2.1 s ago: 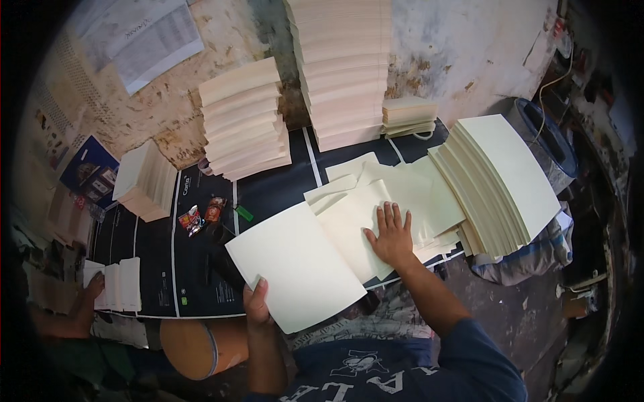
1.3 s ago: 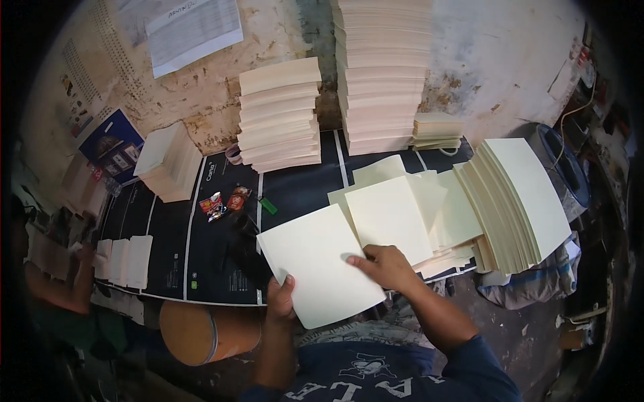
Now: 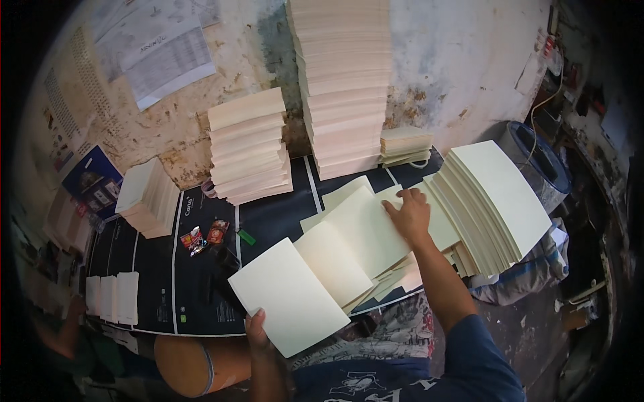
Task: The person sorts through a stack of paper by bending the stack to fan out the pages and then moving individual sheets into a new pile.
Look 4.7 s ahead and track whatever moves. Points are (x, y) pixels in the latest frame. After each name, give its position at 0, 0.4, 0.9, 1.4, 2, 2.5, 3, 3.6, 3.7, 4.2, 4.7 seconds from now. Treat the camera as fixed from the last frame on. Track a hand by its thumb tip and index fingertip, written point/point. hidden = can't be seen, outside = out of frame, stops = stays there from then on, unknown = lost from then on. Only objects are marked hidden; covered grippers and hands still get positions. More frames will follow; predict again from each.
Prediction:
stack of cream paper sheets: (288, 296) (285, 297) (280, 303) (288, 299) (327, 290) (311, 293) (300, 293) (284, 297) (273, 300) (278, 298) (281, 297)
cream paper sheet: hidden hidden hidden hidden hidden hidden (352, 246) (354, 255) (354, 252) (363, 231) (374, 239)
left hand: (261, 311)/(267, 295) (257, 314)/(263, 297) (252, 321)/(257, 302) (261, 312)/(258, 294) (301, 302)/(298, 286) (286, 313)/(281, 293) (277, 312)/(270, 293) (261, 314)/(254, 295) (252, 318)/(245, 298) (254, 315)/(247, 295) (257, 314)/(249, 293)
right hand: (385, 213)/(396, 202) (395, 210)/(402, 205) (336, 278)/(330, 258) unknown

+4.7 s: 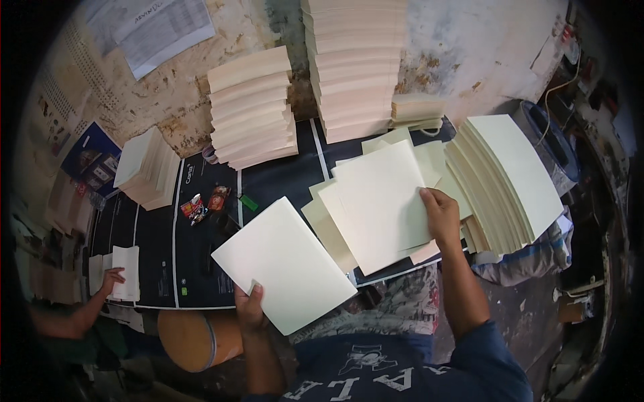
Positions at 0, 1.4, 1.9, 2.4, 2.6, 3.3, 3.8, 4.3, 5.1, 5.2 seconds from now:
stack of cream paper sheets: (284, 265) (296, 266) (283, 266) (298, 264) (283, 270) (287, 265) (286, 265) (295, 264) (276, 276) (274, 274)
left hand: (258, 284)/(251, 262) (266, 287)/(262, 266) (257, 288)/(251, 266) (275, 283)/(270, 263) (264, 286)/(259, 267) (265, 284)/(259, 264) (261, 284)/(257, 263) (269, 286)/(265, 265) (253, 293)/(248, 274) (250, 293)/(246, 273)
right hand: (427, 189)/(424, 190) (344, 248)/(351, 236) (368, 220)/(376, 215) (351, 232)/(360, 218) (370, 220)/(379, 224) (374, 211)/(385, 206) (355, 230)/(359, 228) outside (383, 207)/(391, 206) (386, 210)/(383, 200)

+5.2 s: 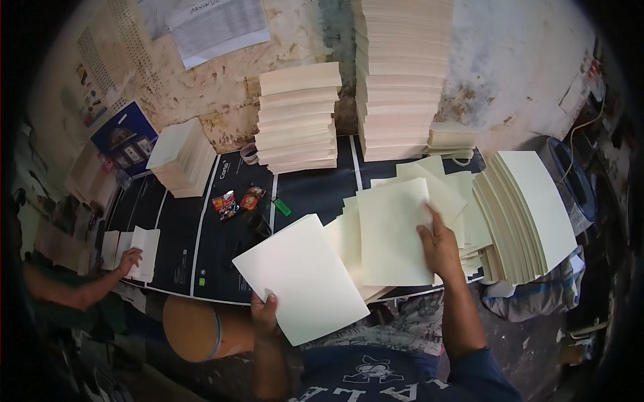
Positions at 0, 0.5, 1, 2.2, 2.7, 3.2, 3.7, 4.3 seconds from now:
stack of cream paper sheets: (301, 278) (296, 278) (301, 282) (297, 279) (321, 282) (348, 267) (315, 270) (357, 269)
cream paper sheet: (395, 232) (368, 247) (359, 256) (370, 249) (352, 261) hidden hidden hidden
left hand: (274, 293)/(273, 273) (279, 288)/(276, 268) (283, 288)/(279, 266) (271, 293)/(270, 269) (296, 289)/(291, 267) (325, 271)/(321, 253) (283, 277)/(291, 259) (329, 264)/(330, 250)
right hand: (415, 231)/(414, 222) (390, 243)/(395, 249) (390, 245)/(395, 253) (386, 243)/(390, 247) (371, 252)/(381, 243) (388, 246)/(385, 244) (389, 248)/(388, 250) (391, 251)/(383, 261)

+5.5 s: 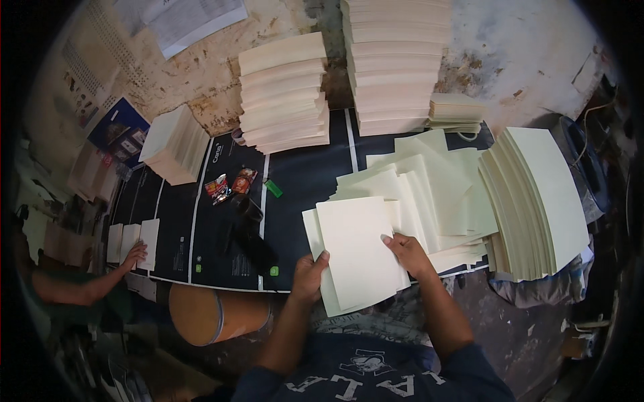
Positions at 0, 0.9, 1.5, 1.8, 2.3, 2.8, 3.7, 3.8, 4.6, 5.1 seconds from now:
stack of cream paper sheets: (351, 255) (343, 253) (280, 259) (348, 254) (348, 254) (336, 251) (336, 244) (348, 243) (354, 250) (283, 244)
left hand: (321, 251)/(332, 249) (314, 252)/(322, 246) (250, 264)/(264, 250) (315, 254)/(322, 249) (317, 253)/(326, 253) (309, 256)/(287, 224) (312, 242)/(285, 214) (328, 241)/(302, 215) (335, 246)/(329, 241) (257, 240)/(256, 237)
right hand: (384, 237)/(382, 249) (384, 244)/(379, 245) (386, 240)/(384, 239) (384, 243)/(380, 245) (383, 248)/(382, 247) (389, 248)/(382, 238) (390, 243)/(394, 227) (391, 242)/(386, 239) (390, 239)/(387, 237) (382, 248)/(388, 227)

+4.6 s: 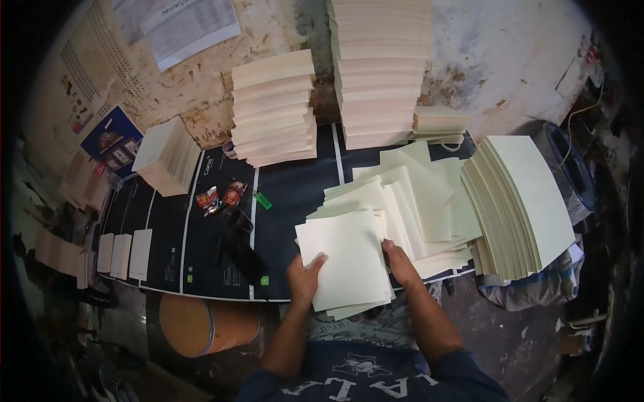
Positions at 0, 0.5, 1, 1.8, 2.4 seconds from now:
stack of cream paper sheets: (342, 259) (274, 253) (321, 240) stops
loose pile of cream sheets: (408, 208) (408, 208) (401, 216) (385, 220) (387, 222)
left hand: (324, 256)/(318, 251) (249, 250)/(248, 247) (319, 262)/(295, 243) (319, 264)/(307, 247) (318, 264)/(309, 248)
right hand: (377, 248)/(374, 247) (369, 257)/(374, 237) (416, 220)/(432, 198) (420, 224)/(431, 211) (423, 215)/(439, 210)

